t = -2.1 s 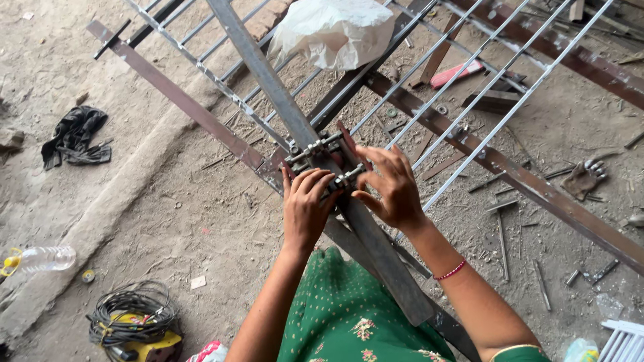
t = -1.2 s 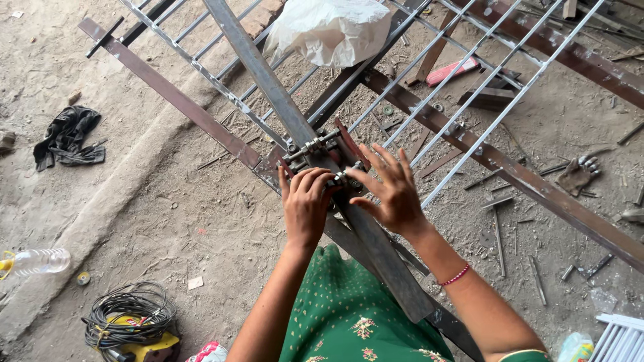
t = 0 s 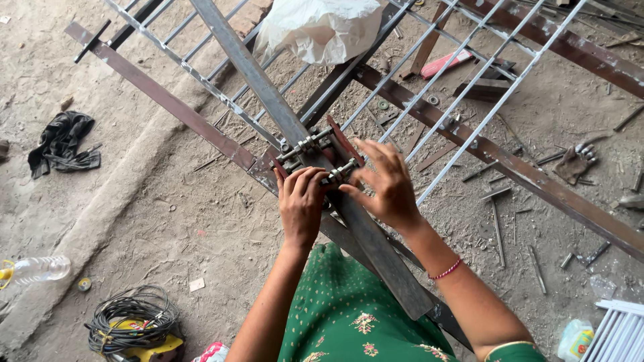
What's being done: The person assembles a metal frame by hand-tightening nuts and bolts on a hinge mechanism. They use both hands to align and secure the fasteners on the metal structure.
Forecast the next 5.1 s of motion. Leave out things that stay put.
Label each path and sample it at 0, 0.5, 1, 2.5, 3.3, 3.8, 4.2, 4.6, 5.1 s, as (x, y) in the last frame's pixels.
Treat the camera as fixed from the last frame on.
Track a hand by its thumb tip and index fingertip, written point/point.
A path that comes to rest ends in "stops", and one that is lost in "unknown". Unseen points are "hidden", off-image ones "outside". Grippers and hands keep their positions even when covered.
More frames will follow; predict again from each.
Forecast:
long flat grey steel bar: (296, 136) (296, 136) (296, 136) (296, 136) (296, 136) (296, 136) (297, 135) (283, 118) (280, 112)
right hand: (338, 195)/(345, 175) (334, 196)/(342, 171) (332, 205)/(334, 162) (332, 203)/(337, 177) (354, 170)/(355, 145) (399, 308)/(409, 256) (387, 295)/(396, 251) (348, 238)/(363, 201) (337, 229)/(363, 209)

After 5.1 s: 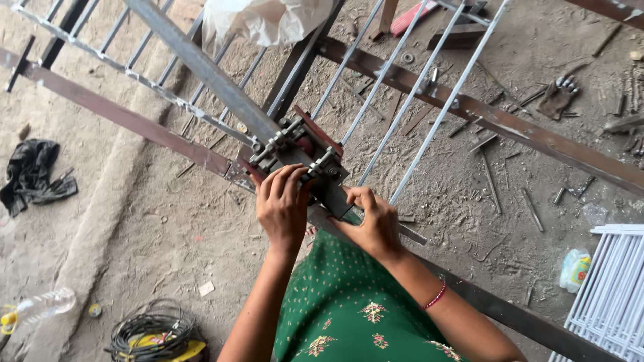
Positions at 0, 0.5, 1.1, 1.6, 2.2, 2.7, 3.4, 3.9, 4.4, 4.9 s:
long flat grey steel bar: (243, 109) (238, 101) (221, 80) (219, 76) (179, 59) (189, 65) stops
left hand: (309, 181)/(302, 168) (312, 181)/(302, 167) (228, 80)/(197, 92) (217, 45)/(213, 73) (251, 110)/(215, 89) (254, 129)/(237, 111) (321, 190)/(305, 155) (312, 195)/(308, 159) (302, 183)/(308, 159) (316, 177)/(310, 160)
right hand: (329, 219)/(351, 195) (328, 219)/(345, 187) (343, 218)/(345, 192) (348, 216)/(347, 192) (327, 195)/(340, 165) (334, 174)/(352, 166) (337, 178)/(332, 144) (334, 176)/(321, 143) (323, 174)/(317, 143) (315, 170)/(316, 147)

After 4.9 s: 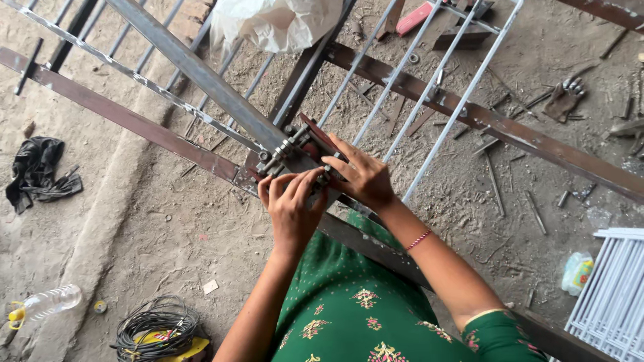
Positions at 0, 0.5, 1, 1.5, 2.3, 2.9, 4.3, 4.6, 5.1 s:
left hand: (324, 186)/(319, 170) (324, 187)/(313, 178) (318, 185)/(313, 176) (314, 182)/(310, 178) (309, 183)/(311, 186) (320, 185)/(312, 173) (337, 195)/(323, 199) (327, 191)/(312, 176) (336, 196)/(318, 180)
right hand: (323, 178)/(324, 155) (341, 182)/(323, 170) (334, 193)/(331, 180) (330, 182)/(314, 163) (334, 181)/(327, 174) (328, 179)/(322, 168) (334, 159)/(323, 160) (333, 174)/(326, 164) (335, 159)/(328, 158)

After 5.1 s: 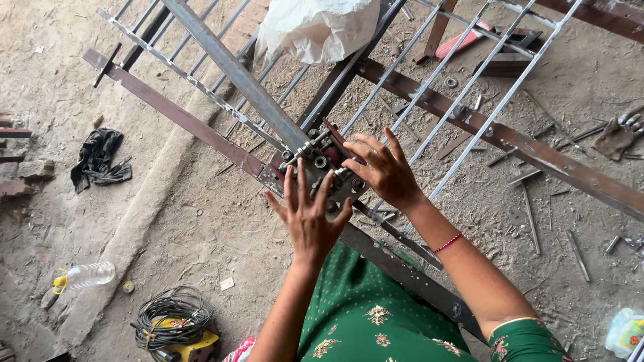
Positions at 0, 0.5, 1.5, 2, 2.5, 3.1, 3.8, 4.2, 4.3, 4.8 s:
steel bolt with silver nuts: (340, 174) (341, 176) (350, 173) (346, 172) (351, 172) (357, 169) (364, 165) (361, 160) (358, 164) (358, 167)
left hand: (350, 200)/(334, 183) (337, 190)/(329, 179) (335, 187)/(332, 184) (333, 189)/(331, 186) (335, 187)/(334, 183) (331, 180)/(335, 167) (356, 181)/(345, 169) stops
right hand: (353, 166)/(347, 163) (355, 167)/(346, 162) (370, 164)/(364, 155) (375, 159)/(371, 149) (375, 162)/(370, 153) (380, 166)/(372, 152) (378, 158)/(376, 150) (366, 164)/(365, 152) (362, 170)/(358, 156) (368, 160)/(360, 158)

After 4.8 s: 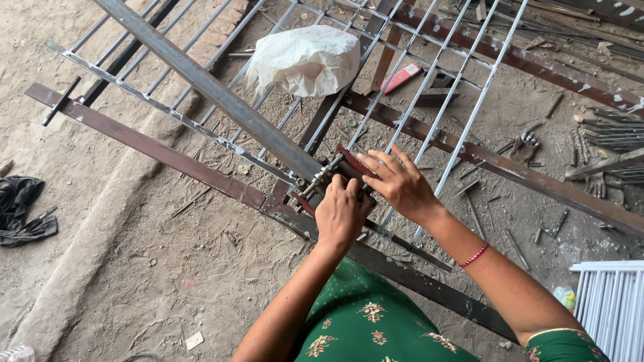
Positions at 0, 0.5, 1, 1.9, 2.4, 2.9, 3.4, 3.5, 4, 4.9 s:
right hand: (374, 180)/(366, 178) (375, 194)/(362, 175) (382, 185)/(384, 169) (373, 172)/(369, 170) (377, 176)/(370, 171) (377, 185)/(372, 173) (383, 176)/(362, 175) (378, 183)/(374, 179) (375, 185)/(366, 179) (387, 177)/(359, 173)

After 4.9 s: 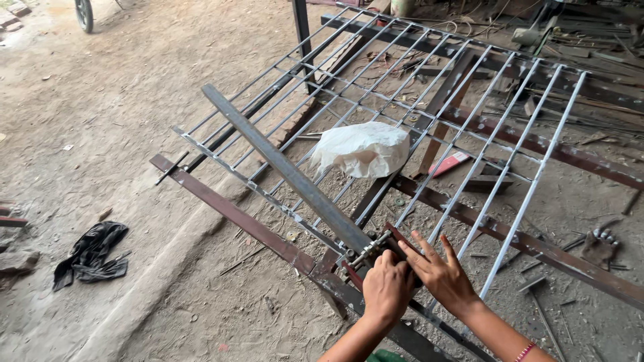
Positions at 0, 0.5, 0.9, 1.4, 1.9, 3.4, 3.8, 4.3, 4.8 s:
steel bolt with silver nuts: (409, 261) (409, 265) (403, 273) stops
small silver nut: hidden hidden hidden (399, 278) (399, 278) (399, 278) (399, 278) (399, 275) (388, 254)
left hand: (413, 273)/(405, 271) (414, 276)/(404, 272) (408, 285)/(401, 263) (352, 302)/(345, 309) (362, 317)/(362, 317) (366, 317)/(370, 320) (367, 317)/(370, 319) (367, 317)/(370, 318) (369, 317)/(368, 311)
right hand: (434, 259)/(405, 251) (427, 264)/(413, 258) (426, 275)/(410, 260) (419, 301)/(417, 293) (395, 303)/(390, 301) (389, 320)/(384, 287) (404, 306)/(403, 290) (394, 285)/(405, 278) (390, 264)/(389, 251)

